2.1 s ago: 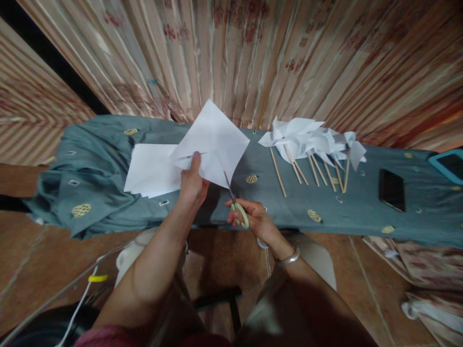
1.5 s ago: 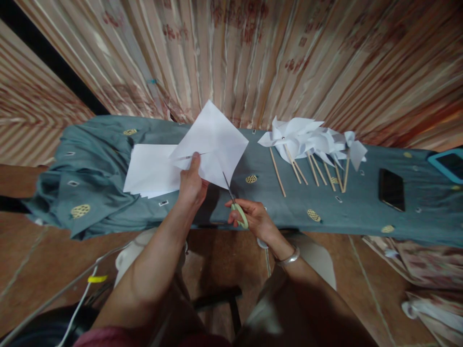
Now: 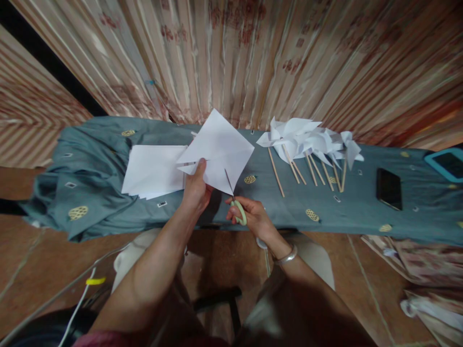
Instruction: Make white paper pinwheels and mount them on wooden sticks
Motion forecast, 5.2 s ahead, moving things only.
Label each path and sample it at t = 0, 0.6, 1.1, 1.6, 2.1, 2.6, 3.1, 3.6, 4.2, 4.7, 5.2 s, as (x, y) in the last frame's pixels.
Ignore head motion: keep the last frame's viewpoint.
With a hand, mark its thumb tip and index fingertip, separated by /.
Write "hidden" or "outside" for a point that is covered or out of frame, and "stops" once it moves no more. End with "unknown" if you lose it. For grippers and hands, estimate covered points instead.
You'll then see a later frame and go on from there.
white paper square with diagonal slits: (217, 153) (221, 156) (223, 158) (223, 159) (224, 160) (223, 162) (224, 172) (240, 189) (232, 164) (226, 164) (215, 154)
scissors with pale green handles: (234, 200) (235, 199) (237, 198) (237, 198) (237, 197) (236, 200) (288, 187) (276, 178) (258, 178) (253, 181) (244, 202)
left hand: (205, 159)/(204, 155) (208, 161)/(207, 157) (210, 162)/(210, 160) (210, 162)/(210, 161) (213, 162)/(211, 161) (210, 162)/(212, 161) (211, 165)/(212, 165) (215, 165)/(231, 173) (229, 176)/(225, 171) (219, 171)/(218, 169) (208, 163)/(208, 157)
right hand: (226, 209)/(224, 206) (226, 207)/(225, 206) (228, 207)/(227, 201) (228, 204)/(228, 198) (229, 204)/(228, 201) (228, 207)/(225, 202) (280, 197)/(272, 191) (261, 186)/(263, 184) (245, 178)/(250, 182) (241, 185)/(244, 187) (236, 209)/(235, 208)

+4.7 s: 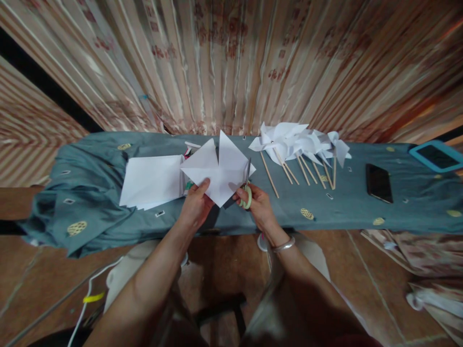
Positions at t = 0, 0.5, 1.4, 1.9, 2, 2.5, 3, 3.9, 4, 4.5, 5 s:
white paper square with diagonal slits: (219, 171) (209, 162) (213, 159) (214, 160) (213, 159) (214, 160) (212, 159) (211, 159) (211, 159) (216, 162) (216, 162)
scissors with pale green handles: (247, 185) (239, 206) (230, 207) stops
left hand: (213, 177)/(212, 176) (202, 171)/(202, 165) (208, 167)/(206, 160) (208, 169)/(207, 162) (207, 169)/(207, 162) (209, 170)/(208, 163) (207, 170)/(206, 162) (207, 169)/(206, 165) (206, 169)/(205, 165) (213, 172)/(211, 169) (212, 173)/(211, 168)
right hand: (234, 190)/(239, 191) (231, 213)/(231, 212) (221, 213)/(222, 217) (220, 213)/(221, 218) (220, 213)/(221, 218) (220, 212)/(221, 218) (219, 214)/(221, 216) (217, 217)/(221, 215) (217, 217)/(221, 215) (218, 214)/(221, 213) (218, 213)/(221, 212)

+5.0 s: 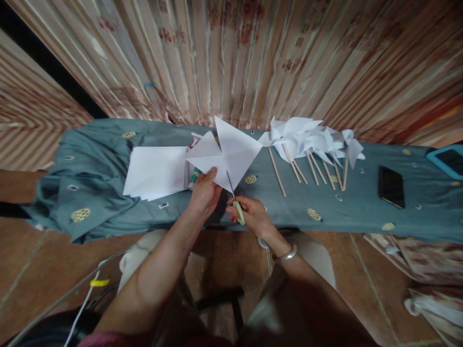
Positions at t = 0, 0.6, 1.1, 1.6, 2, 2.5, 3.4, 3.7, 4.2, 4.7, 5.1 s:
white paper square with diagonal slits: (223, 155) (225, 157) (224, 157) (222, 157) (227, 159) (229, 160) (217, 157) (235, 182) (236, 184) (233, 175) (216, 166)
scissors with pale green handles: (235, 200) (237, 199) (236, 199) (235, 200) (236, 200) (238, 199) (258, 217) (283, 188) (274, 188) (267, 183) (258, 187)
left hand: (219, 166)/(217, 161) (223, 169)/(220, 165) (229, 176)/(223, 165) (228, 176)/(222, 165) (230, 179)/(224, 166) (233, 181)/(225, 175) (215, 172)/(209, 165) (223, 188)/(222, 185) (216, 170)/(224, 172) (209, 164)/(226, 161) (201, 164)/(208, 158)
right hand: (223, 208)/(226, 207) (225, 207)/(228, 206) (224, 209)/(227, 206) (224, 211)/(225, 206) (226, 207)/(226, 205) (226, 205)/(228, 206) (257, 223)/(249, 222) (275, 192)/(269, 188) (260, 194)/(262, 190) (256, 185)/(257, 183) (248, 188)/(244, 190)

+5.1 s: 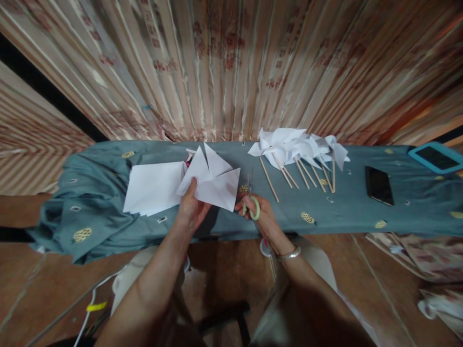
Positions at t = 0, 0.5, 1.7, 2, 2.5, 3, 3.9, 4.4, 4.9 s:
white paper square with diagonal slits: (211, 179) (204, 171) (209, 172) (208, 172) (207, 172) (205, 171) (210, 174) (214, 176) (215, 177)
scissors with pale green handles: (250, 197) (234, 219) (232, 219) (232, 219) (232, 221) (230, 219) (232, 218) stops
left hand: (197, 179)/(204, 172) (188, 171)/(193, 163) (191, 170)/(198, 164) (191, 171)/(198, 164) (189, 170)/(194, 163) (188, 170)/(192, 163) (193, 174)/(200, 167) (197, 176)/(204, 171) (200, 177)/(204, 172)
right hand: (241, 199)/(238, 200) (233, 226)/(224, 226) (227, 229)/(224, 230) (228, 229)/(224, 231) (226, 231)/(225, 231) (224, 231)/(225, 230) (225, 230)/(226, 227) stops

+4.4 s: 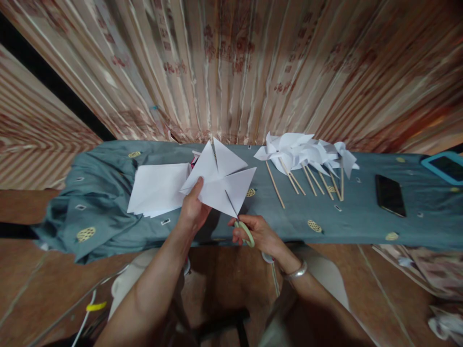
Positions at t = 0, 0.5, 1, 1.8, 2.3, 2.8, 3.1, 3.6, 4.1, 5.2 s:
white paper square with diagonal slits: (219, 178) (220, 180) (222, 182) (224, 184) (223, 184) (223, 188) (222, 193) (240, 205) (228, 207) (230, 207)
scissors with pale green handles: (239, 222) (239, 220) (240, 220) (240, 220) (239, 223) (272, 209) (264, 196) (269, 184) (279, 183) (279, 183)
left hand: (203, 178)/(209, 173) (205, 179)/(209, 173) (207, 180)/(210, 175) (209, 181)/(214, 179) (207, 181)/(212, 177) (210, 187)/(213, 181) (221, 198)/(218, 187) (240, 211)/(243, 204) (232, 213)/(234, 210) (202, 192)/(202, 177)
right hand: (229, 234)/(229, 228) (228, 234)/(230, 228) (229, 231)/(230, 229) (228, 230)/(231, 232) (230, 233)/(230, 234) (267, 216)/(273, 203) (265, 207)/(272, 191) (273, 188)/(272, 184) (245, 209)/(244, 194) (242, 205)/(237, 193)

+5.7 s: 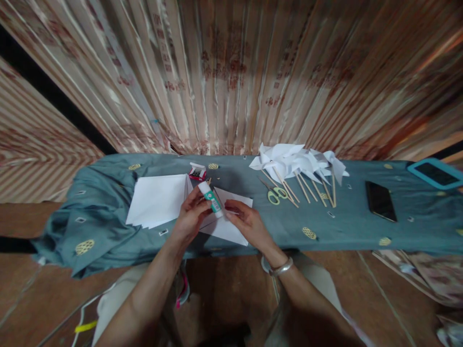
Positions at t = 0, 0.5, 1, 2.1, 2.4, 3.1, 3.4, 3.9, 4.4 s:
green and white glue stick: (213, 201) (236, 202) (249, 198) (232, 203) (232, 203) (230, 205) stops
left hand: (214, 202)/(208, 186) (207, 192)/(206, 189) (218, 225)/(232, 216) (224, 229)/(235, 221) stops
right hand: (226, 214)/(223, 203) (238, 211)/(238, 203) (250, 194)/(249, 198) (226, 209)/(231, 209) (226, 210)/(230, 208) (224, 212)/(227, 209) (224, 214)/(226, 211) stops

